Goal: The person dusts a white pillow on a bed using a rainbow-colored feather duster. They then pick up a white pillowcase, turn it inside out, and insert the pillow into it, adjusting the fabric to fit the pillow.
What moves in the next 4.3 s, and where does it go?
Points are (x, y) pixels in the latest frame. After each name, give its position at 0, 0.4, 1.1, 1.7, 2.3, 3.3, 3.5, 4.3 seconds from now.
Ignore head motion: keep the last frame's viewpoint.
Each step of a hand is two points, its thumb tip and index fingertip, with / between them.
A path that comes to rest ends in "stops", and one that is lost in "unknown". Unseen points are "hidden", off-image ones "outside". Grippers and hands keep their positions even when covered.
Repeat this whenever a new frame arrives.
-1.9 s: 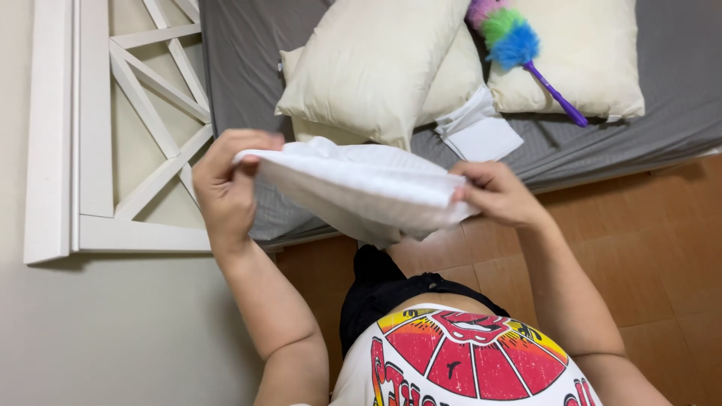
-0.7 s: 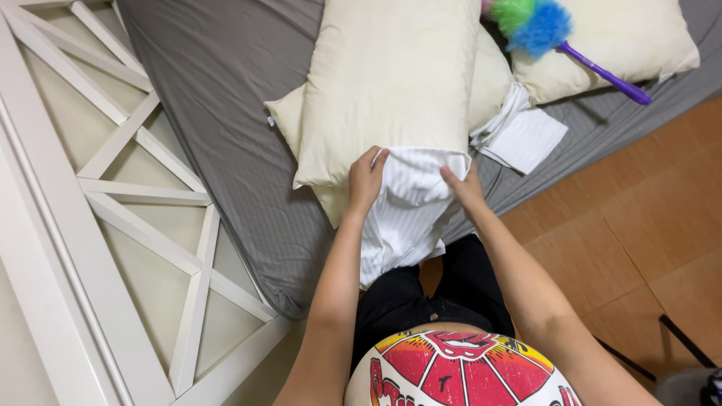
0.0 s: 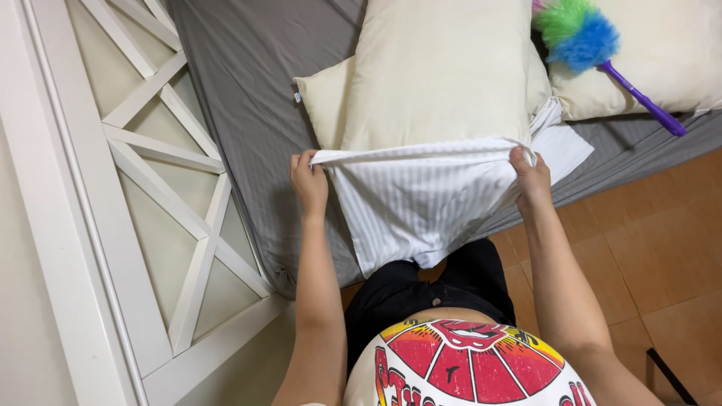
white striped pillowcase: (420, 201) (424, 202) (437, 187) (463, 201) (448, 229) (459, 210) (461, 215) (451, 212)
cream pillow: (440, 70) (440, 70) (448, 75) (448, 73) (434, 96) (449, 90) (451, 90) (434, 119)
left hand: (320, 162)/(321, 155) (331, 169)/(332, 163) (337, 128)/(346, 119) (459, 132)/(458, 139) (456, 200)/(449, 202) (413, 145)/(425, 129) (441, 166)/(434, 141) (426, 171)/(426, 151)
right hand: (517, 147)/(517, 146) (533, 159)/(541, 158) (547, 136)/(533, 137) (521, 163)/(525, 140) (492, 186)/(479, 177) (507, 151)/(500, 155) (500, 135)/(488, 143) (467, 148)/(461, 151)

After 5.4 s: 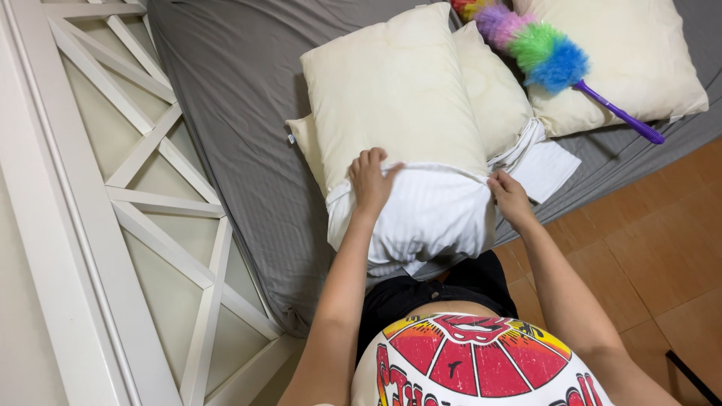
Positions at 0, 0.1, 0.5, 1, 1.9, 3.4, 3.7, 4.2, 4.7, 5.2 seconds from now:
white striped pillowcase: (417, 217) (419, 218) (406, 227) (401, 220) (433, 226) (429, 209) (421, 242) (424, 247) (448, 247) (461, 253)
cream pillow: (397, 130) (394, 128) (386, 130) (382, 127) (394, 115) (390, 92) (401, 122) (418, 125) (451, 136) (459, 136)
left hand: (401, 165)/(385, 156) (429, 181)/(406, 147) (456, 182)/(451, 176) (433, 154)/(425, 158) (390, 173)/(390, 174) (416, 140)/(414, 137) (411, 183)/(401, 187) (422, 163)/(393, 149) (458, 180)/(449, 189) (423, 244)/(419, 222)
right hand: (485, 178)/(486, 183) (487, 173)/(484, 182) (462, 169)/(460, 178) (450, 169)/(451, 181) (445, 205)/(452, 198) (416, 141)/(433, 118) (427, 182)/(430, 177) (448, 212)/(461, 190) (483, 153)/(486, 158) (465, 173)/(517, 152)

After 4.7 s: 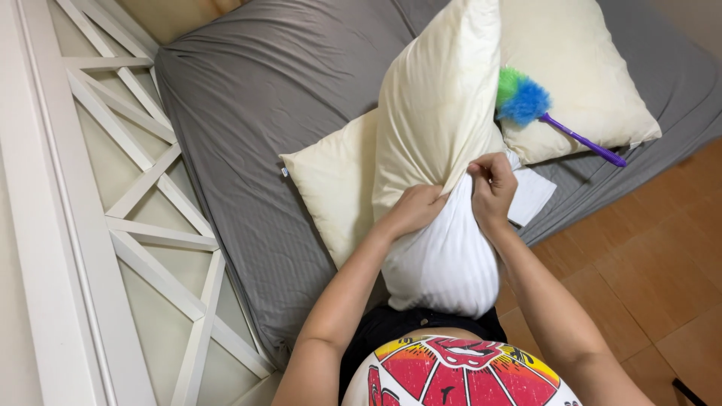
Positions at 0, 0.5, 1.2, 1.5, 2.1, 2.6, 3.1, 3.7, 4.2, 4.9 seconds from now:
white striped pillowcase: (442, 257) (456, 266) (453, 263) (429, 240) (306, 181) (331, 185) (342, 161) (358, 126) (369, 138) (391, 128)
cream pillow: (438, 152) (446, 153) (466, 126) (479, 107) (428, 167) (430, 175) (457, 166) (479, 145) (456, 182) (435, 181)
left hand: (447, 193)/(440, 202) (418, 259)/(413, 238) (361, 195)/(373, 202) (318, 167)/(322, 169) (349, 103)/(346, 103) (376, 148)/(369, 148) (407, 145)/(407, 135) (439, 187)/(427, 172) (381, 216)/(359, 203) (407, 203)/(406, 199)
right hand: (469, 166)/(472, 170) (454, 186)/(500, 165) (516, 173)/(522, 143) (524, 167)/(525, 138) (430, 265)/(430, 250) (426, 164)/(444, 109) (430, 174)/(419, 165) (440, 142)/(443, 106) (451, 153)/(456, 139) (438, 180)/(437, 144)

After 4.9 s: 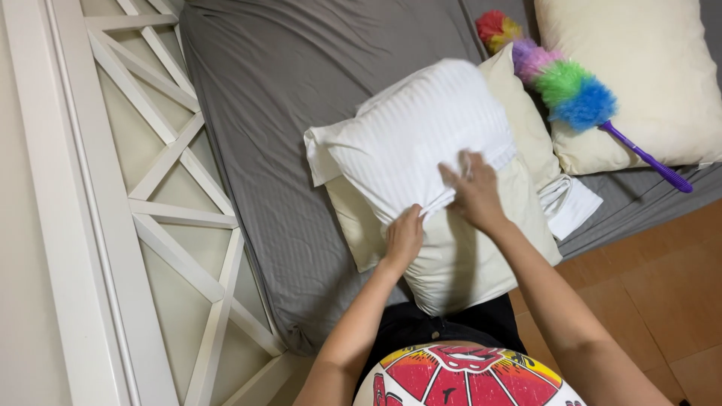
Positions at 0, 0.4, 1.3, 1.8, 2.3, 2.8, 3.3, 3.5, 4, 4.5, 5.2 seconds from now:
white striped pillowcase: (412, 138) (416, 150) (429, 153) (444, 170) (446, 157) (455, 160) (452, 160) (454, 161) (465, 141) (465, 154) (471, 159)
cream pillow: (451, 197) (451, 207) (456, 218) (456, 221) (463, 216) (466, 220) (463, 220) (462, 223) (471, 211) (469, 214) (474, 219)
left hand: (419, 216)/(418, 212) (393, 224)/(400, 206) (407, 220)/(414, 204) (409, 240)/(422, 224) (439, 232)/(438, 210) (416, 231)/(423, 215) (405, 213)/(408, 194) (396, 216)/(400, 196) (438, 218)/(420, 198) (386, 189)/(388, 182) (406, 205)/(411, 197)
right hand: (454, 197)/(457, 160) (461, 224)/(451, 212) (453, 221)/(451, 194) (457, 244)/(457, 240) (477, 212)/(467, 200) (470, 234)/(467, 207) (444, 246)/(453, 235) (460, 229)/(467, 224) (476, 210)/(473, 192) (462, 240)/(451, 218) (466, 240)/(459, 226)

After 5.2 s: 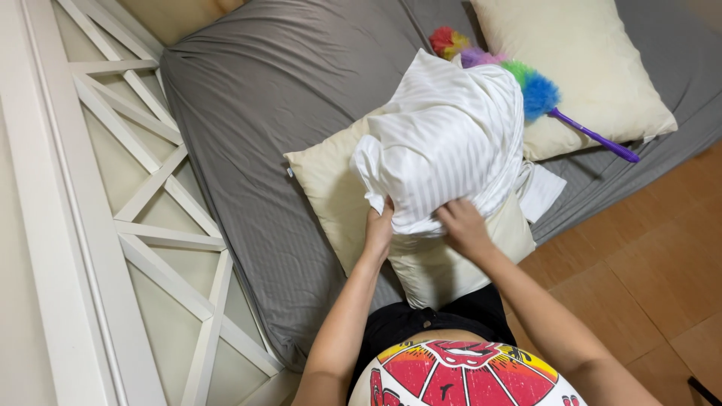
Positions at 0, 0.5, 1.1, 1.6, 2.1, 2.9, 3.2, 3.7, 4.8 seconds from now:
white striped pillowcase: (442, 144) (432, 141) (423, 142) (414, 156) (406, 165) (408, 187) (391, 193) (379, 160) (385, 164)
cream pillow: (453, 201) (449, 203) (445, 204) (443, 208) (435, 210) (431, 227) (418, 230) (408, 212) (413, 218)
left hand: (388, 196)/(393, 190) (371, 183)/(345, 177) (411, 210)/(415, 209) (419, 190)/(417, 175) (417, 164)/(375, 136) (392, 179)/(393, 174) (327, 177)/(339, 171) (373, 160)/(352, 148) (398, 158)/(379, 139)
right hand: (449, 222)/(440, 208) (449, 202)/(448, 189) (448, 222)/(448, 202) (436, 235)/(437, 220) (449, 190)/(462, 179) (507, 152)/(509, 161) (510, 144)/(501, 138) (466, 161)/(464, 156) (479, 170)/(469, 172)

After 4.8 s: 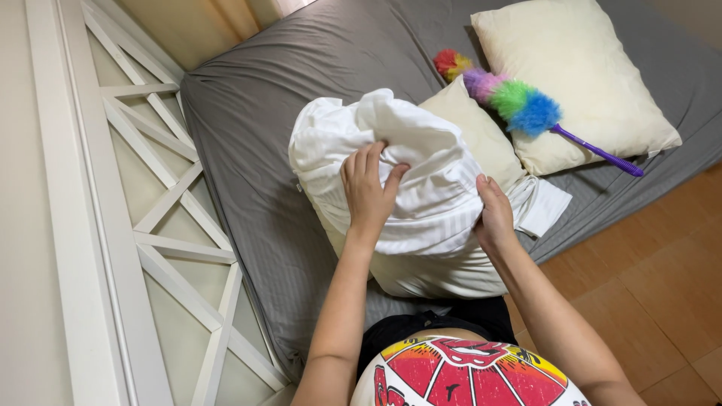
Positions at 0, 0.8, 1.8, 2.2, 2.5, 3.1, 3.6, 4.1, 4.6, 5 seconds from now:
white striped pillowcase: (389, 171) (385, 185) (390, 179) (403, 180) (416, 186) (386, 177) (352, 171) (389, 121) (389, 123) (400, 148)
cream pillow: (417, 223) (416, 227) (415, 230) (424, 227) (425, 231) (413, 221) (404, 221) (411, 188) (418, 182) (422, 193)
left hand: (402, 165)/(383, 146) (363, 183)/(362, 180) (417, 199)/(391, 184) (437, 218)/(441, 215) (436, 181)/(433, 167) (409, 169)/(404, 159) (274, 120)/(272, 110) (380, 187)/(345, 169) (380, 201)/(355, 181) (371, 241)/(345, 218)
right hand: (482, 176)/(472, 178) (478, 186)/(478, 198) (471, 178)/(466, 178) (493, 172)/(480, 165) (492, 193)/(481, 188) (481, 192)/(476, 199) (487, 204)/(498, 214) (471, 232)/(466, 202) (397, 186)/(387, 157) (409, 232)/(397, 224)

